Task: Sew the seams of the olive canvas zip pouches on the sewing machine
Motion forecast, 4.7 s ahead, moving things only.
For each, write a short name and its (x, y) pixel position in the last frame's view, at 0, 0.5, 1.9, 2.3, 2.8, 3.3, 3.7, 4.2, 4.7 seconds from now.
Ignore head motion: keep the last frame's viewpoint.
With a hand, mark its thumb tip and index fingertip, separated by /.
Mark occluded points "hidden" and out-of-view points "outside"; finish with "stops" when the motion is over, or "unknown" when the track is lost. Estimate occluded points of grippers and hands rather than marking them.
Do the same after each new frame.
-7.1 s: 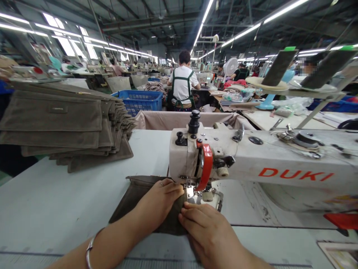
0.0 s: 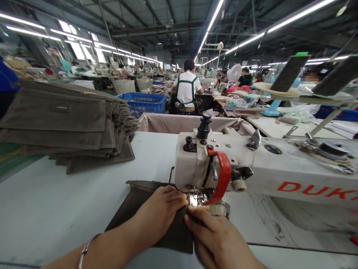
olive canvas zip pouch: (151, 214) (152, 214) (153, 210) (153, 211) (154, 211) (152, 209) (153, 202) (156, 194) (158, 195)
left hand: (180, 208)/(189, 210) (179, 209)/(189, 208) (178, 208)/(190, 203) (185, 246)/(190, 232) (176, 243)/(188, 236) (180, 237)/(197, 226) (184, 236)/(196, 223) (185, 222)/(195, 216) (185, 220)/(192, 220)
right hand: (203, 235)/(185, 219) (203, 236)/(184, 220) (204, 213)/(203, 210) (207, 248)/(196, 255) (209, 248)/(194, 252) (198, 254)/(187, 256) (195, 249)/(185, 245) (203, 237)/(186, 231) (208, 236)/(195, 233)

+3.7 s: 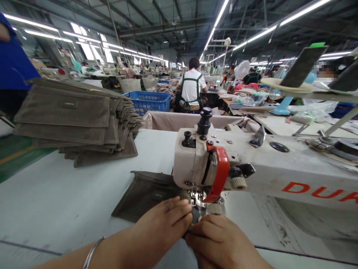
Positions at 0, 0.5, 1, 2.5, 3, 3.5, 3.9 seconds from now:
olive canvas zip pouch: (153, 197) (156, 190) (158, 191) (160, 170) (160, 171) (144, 225) (161, 240)
left hand: (183, 233)/(195, 221) (185, 219)/(195, 213) (184, 217)/(192, 218) (186, 191)/(186, 198) (185, 190)/(186, 197) (180, 209)/(191, 209) (172, 243)/(182, 208)
right hand: (193, 246)/(184, 242) (202, 235)/(185, 228) (207, 235)/(194, 230) (202, 225)/(188, 204) (202, 225)/(189, 204) (203, 228)/(188, 210) (204, 232)/(189, 221)

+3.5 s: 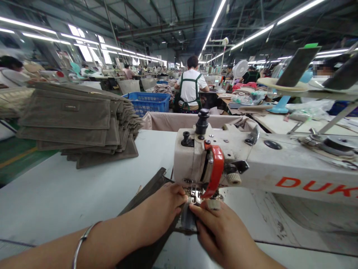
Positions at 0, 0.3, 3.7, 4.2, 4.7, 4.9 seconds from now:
olive canvas zip pouch: (147, 223) (163, 236) hidden hidden (168, 187) (168, 183)
left hand: (180, 206)/(191, 206) (173, 239)/(182, 206) unknown
right hand: (203, 224)/(189, 208) (204, 228)/(190, 218) unknown

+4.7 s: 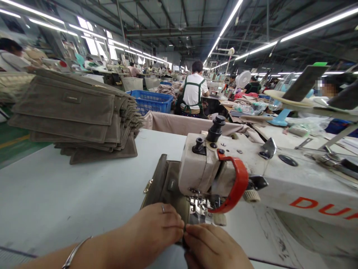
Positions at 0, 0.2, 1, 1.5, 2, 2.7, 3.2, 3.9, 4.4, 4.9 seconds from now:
olive canvas zip pouch: (167, 193) (167, 188) (169, 171) (170, 170) (157, 184) (150, 230) (150, 224) (155, 196) (160, 182) (155, 192)
left hand: (178, 238)/(186, 239) (178, 230)/(187, 231) (181, 197)/(186, 204) (183, 197)/(187, 201) (185, 226)/(186, 211) outside/(186, 246) outside/(189, 250) (184, 229)/(193, 215) (178, 217)/(184, 214) (187, 218)/(190, 223)
right hand: (193, 247)/(182, 235) (197, 241)/(184, 228) (198, 225)/(187, 210) (199, 227)/(188, 213) (202, 227)/(189, 220) (205, 248)/(189, 251) (205, 242)/(185, 235) (207, 233)/(190, 212) (206, 218)/(209, 229) (199, 226)/(191, 226)

